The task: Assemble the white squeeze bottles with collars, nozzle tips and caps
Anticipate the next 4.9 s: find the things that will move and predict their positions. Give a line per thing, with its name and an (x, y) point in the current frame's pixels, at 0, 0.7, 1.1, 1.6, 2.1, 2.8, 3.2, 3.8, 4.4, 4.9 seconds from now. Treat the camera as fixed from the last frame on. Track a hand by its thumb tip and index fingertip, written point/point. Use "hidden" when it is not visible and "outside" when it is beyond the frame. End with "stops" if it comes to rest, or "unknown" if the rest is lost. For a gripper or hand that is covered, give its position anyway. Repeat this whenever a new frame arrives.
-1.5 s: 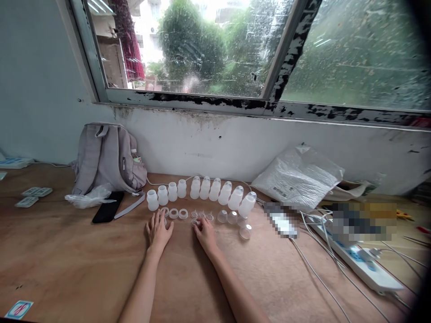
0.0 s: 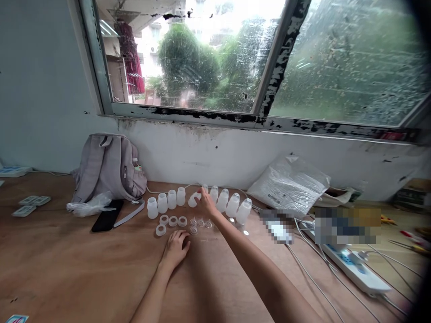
white plastic bottle: (195, 199) (197, 240) (202, 245) (208, 252) (210, 253) (211, 254) (198, 241) (191, 234) (201, 245) (205, 249)
clear dome cap: hidden (215, 235) (218, 234) (220, 234) (225, 236) (228, 244) (238, 237) (232, 235) (237, 234) (237, 234)
white collar ring: hidden (210, 236) (214, 237) (216, 238) (221, 241) (224, 247) (212, 232) (202, 224) (213, 235) (219, 247)
clear silicone nozzle tip: hidden hidden hidden hidden hidden hidden (216, 229) (207, 220) (212, 227) (216, 234)
left hand: (188, 242)/(191, 237) (197, 247)/(195, 233) (205, 255)/(200, 241) (208, 260)/(205, 247) (210, 264)/(210, 251) (216, 263)/(209, 249) (200, 243)/(196, 241) (194, 237)/(190, 235) (207, 253)/(200, 240) (209, 254)/(204, 249)
right hand: (196, 197)/(197, 192) (216, 230)/(215, 229) (220, 230)/(217, 229) (222, 228)/(219, 231) (226, 228)/(221, 233) (227, 232)/(226, 240) (242, 229)/(238, 231) (228, 233)/(232, 227) (220, 231)/(216, 237) (220, 237)/(222, 249)

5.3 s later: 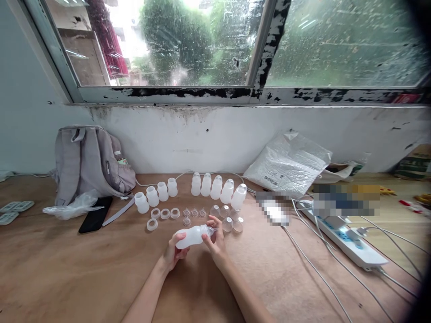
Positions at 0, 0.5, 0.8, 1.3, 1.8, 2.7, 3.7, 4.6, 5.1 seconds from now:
white plastic bottle: (190, 237) (188, 233) (188, 234) (190, 233) (196, 237) (184, 227) hidden (183, 188) (183, 187)
clear silicone nozzle tip: (211, 231) (207, 224) (209, 225) (212, 225) (216, 223) (215, 227) (204, 233) stops
left hand: (184, 233)/(191, 235) (183, 231)/(188, 235) (184, 231)/(188, 236) (178, 225)/(189, 239) (185, 230)/(199, 239) (191, 237)/(188, 225) unknown
right hand: (203, 234)/(209, 218) (206, 230)/(205, 219) (214, 223)/(214, 226) (216, 222)/(216, 221) (218, 221)/(220, 219) (218, 222)/(218, 221) (206, 231)/(204, 232) stops

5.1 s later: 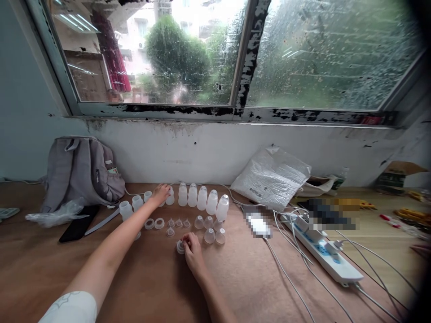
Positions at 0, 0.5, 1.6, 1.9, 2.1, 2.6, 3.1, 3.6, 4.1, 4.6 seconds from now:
white collar ring: (181, 247) (178, 247) (171, 253) (169, 248) (154, 233) (145, 233) stops
clear silicone nozzle tip: (183, 244) (179, 244) (174, 251) (177, 248) (180, 239) (178, 233) stops
clear dome cap: (182, 186) (182, 186) (182, 186) (182, 186) (182, 186) (182, 186) (182, 186) (182, 186) (182, 186) (184, 205)
white collar ring: (182, 189) (182, 189) (182, 189) (182, 189) (182, 189) (182, 189) (182, 189) (182, 189) (182, 189) (183, 209)
left hand: (173, 193)/(173, 188) (166, 220)/(170, 212) (173, 262)/(176, 248) (170, 253)/(169, 242) (156, 236)/(153, 228) (147, 236)/(143, 229) (147, 236)/(143, 229) (148, 235)/(141, 225) (149, 235)/(143, 224) (151, 234)/(148, 224)
right hand: (185, 243)/(182, 243) (178, 247)/(176, 243) (167, 255)/(178, 255) (174, 246)/(178, 248) (178, 240)/(177, 237) (182, 235)/(178, 230) (180, 235)/(179, 230) (180, 234)/(179, 230) (184, 210)/(183, 200) (179, 191)/(181, 187)

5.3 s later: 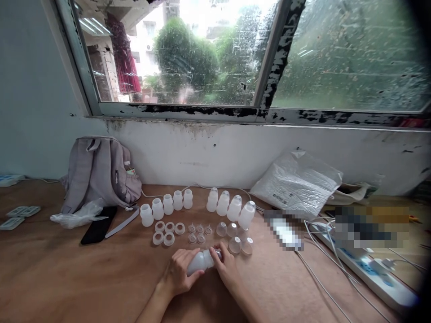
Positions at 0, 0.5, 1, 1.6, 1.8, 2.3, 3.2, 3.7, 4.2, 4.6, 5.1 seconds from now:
white plastic bottle: (198, 263) (202, 274) (199, 284) (191, 275) (192, 270) (193, 259) (207, 275) (197, 265) (202, 261) stops
clear dome cap: (218, 256) (225, 266) (226, 271) (230, 237) (225, 242) stops
white collar ring: (210, 258) (217, 269) (218, 274) (206, 262) (204, 254) (201, 242) (219, 263) (205, 247) (212, 254) (212, 254) (213, 250)
clear silicone nozzle tip: hidden hidden hidden (212, 257) (208, 249) (204, 236) (225, 258) (209, 241) (218, 251) (218, 250) (219, 246)
left hand: (201, 272)/(202, 250) (208, 274)/(210, 265) (204, 264)/(209, 291) (191, 259)/(203, 267) (191, 255)/(201, 260) (198, 258)/(197, 247) (216, 277)/(214, 268) (198, 257)/(201, 259) (204, 271)/(202, 250) stops
right hand: (211, 249)/(213, 256) (221, 255)/(225, 269) (225, 260)/(226, 273) (235, 240)/(239, 234) (225, 242)/(226, 236) (220, 249)/(218, 243) (214, 253)/(221, 262) (216, 249)/(217, 245) (221, 242)/(223, 248) (222, 242)/(222, 246) (225, 242)/(226, 237)

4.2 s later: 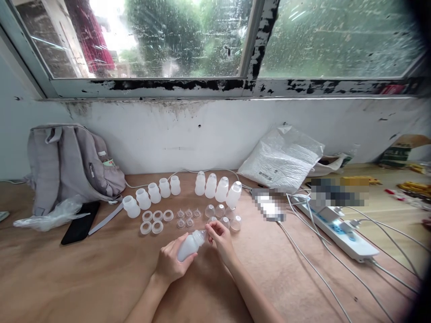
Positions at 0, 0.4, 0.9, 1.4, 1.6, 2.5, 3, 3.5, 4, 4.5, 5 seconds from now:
white plastic bottle: (189, 246) (188, 246) (189, 243) (175, 235) (180, 236) (185, 187) (185, 185) (185, 185) (184, 186) (199, 186) (199, 186)
white collar ring: (199, 237) (199, 237) (200, 233) (199, 240) (199, 240) (199, 240) (199, 240) (199, 240) (199, 240) (199, 240) (191, 248)
clear silicone nozzle tip: (205, 233) (205, 233) (206, 229) (201, 237) (201, 238) (198, 239) (198, 239) (198, 239) (198, 239) (199, 237) (193, 246)
left hand: (192, 254)/(189, 235) (192, 253)/(189, 234) (191, 252)/(188, 233) (176, 233)/(177, 225) (183, 240)/(180, 224) (170, 231)/(172, 225) (171, 231)/(174, 226) (173, 232)/(176, 227) (174, 234)/(179, 229) (185, 244)/(188, 235) (193, 256)/(196, 242)
right hand: (207, 225)/(209, 231) (208, 225)/(208, 229) (210, 225)/(212, 220) (201, 235)/(198, 232) (195, 234)/(193, 226) (188, 183)/(187, 184) (187, 181)/(185, 181) (187, 181)/(185, 180) (190, 183)/(183, 180) (195, 238)/(198, 237) (187, 248)/(196, 248)

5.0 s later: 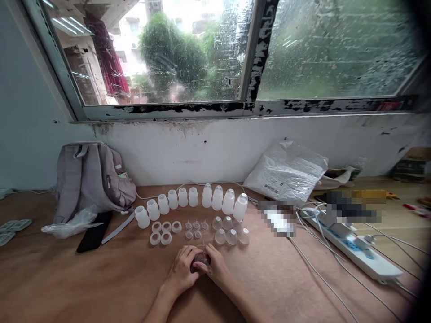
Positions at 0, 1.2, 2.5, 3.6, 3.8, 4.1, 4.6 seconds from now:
white collar ring: (200, 260) (177, 239) stops
clear silicone nozzle tip: (202, 257) (208, 238) (206, 235) stops
left hand: (202, 268)/(205, 254) (176, 244)/(177, 242) (176, 243)/(178, 240) (176, 245)/(179, 241) (175, 245)/(179, 239) stops
right hand: (196, 260)/(205, 260) (209, 247)/(207, 235) (209, 244)/(204, 234) (206, 244)/(202, 237) (206, 244)/(202, 237) (207, 244)/(203, 238) (210, 196)/(208, 187)

